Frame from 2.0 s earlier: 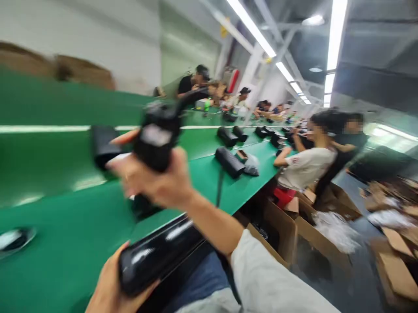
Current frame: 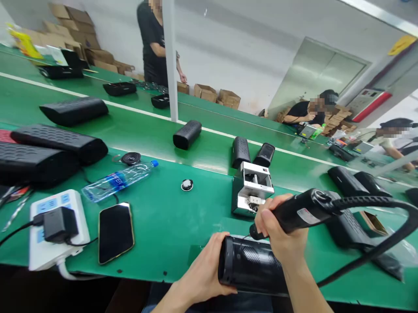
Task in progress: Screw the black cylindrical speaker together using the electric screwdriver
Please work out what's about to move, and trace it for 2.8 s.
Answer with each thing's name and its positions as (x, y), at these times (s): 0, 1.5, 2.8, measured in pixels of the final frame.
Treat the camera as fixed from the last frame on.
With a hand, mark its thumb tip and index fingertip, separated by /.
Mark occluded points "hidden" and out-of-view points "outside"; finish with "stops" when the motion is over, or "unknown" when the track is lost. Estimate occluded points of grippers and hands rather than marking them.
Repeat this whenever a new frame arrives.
black corded electric screwdriver: (294, 214) (320, 176) (355, 200)
left hand: (235, 297)/(233, 238) (235, 283)/(232, 236) (235, 282)/(232, 237)
right hand: (261, 208)/(271, 210) (292, 168)/(299, 172) (325, 188)/(339, 188)

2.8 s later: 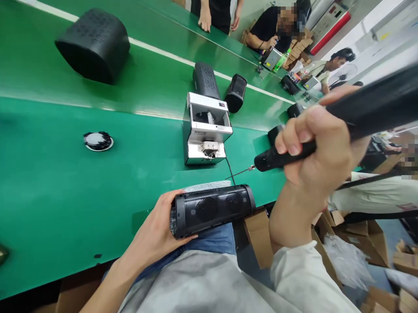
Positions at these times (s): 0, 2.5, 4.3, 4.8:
black corded electric screwdriver: (349, 120) (348, 96) hidden (394, 77)
right hand: (307, 108)/(329, 103) (343, 71)/(357, 72) unknown

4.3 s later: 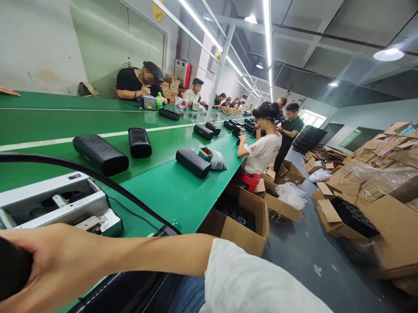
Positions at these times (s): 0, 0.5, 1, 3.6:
black corded electric screwdriver: hidden (80, 151) (57, 163) (161, 149)

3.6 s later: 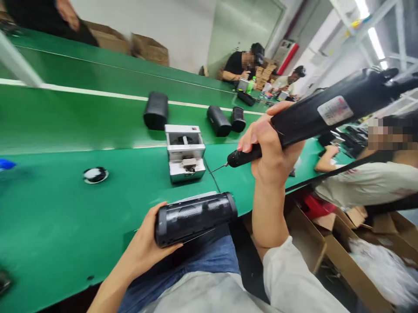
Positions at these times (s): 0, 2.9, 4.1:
black corded electric screwdriver: (307, 119) (247, 177) (214, 101)

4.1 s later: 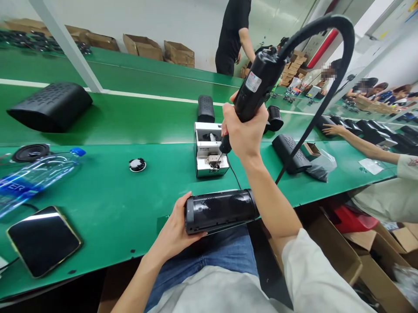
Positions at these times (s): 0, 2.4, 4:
black corded electric screwdriver: (250, 97) (306, 98) outside
right hand: (222, 100)/(231, 105) (257, 96)/(268, 100) (356, 160)/(371, 151)

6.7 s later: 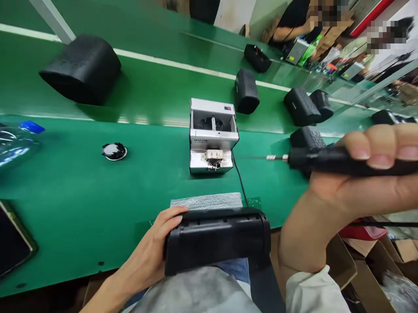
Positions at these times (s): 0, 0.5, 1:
black cylindrical speaker: (217, 241) (216, 224) (215, 224)
black corded electric screwdriver: (366, 161) hidden (308, 60)
left hand: (183, 246)/(182, 219) (190, 241)/(177, 199) (190, 240)/(177, 199)

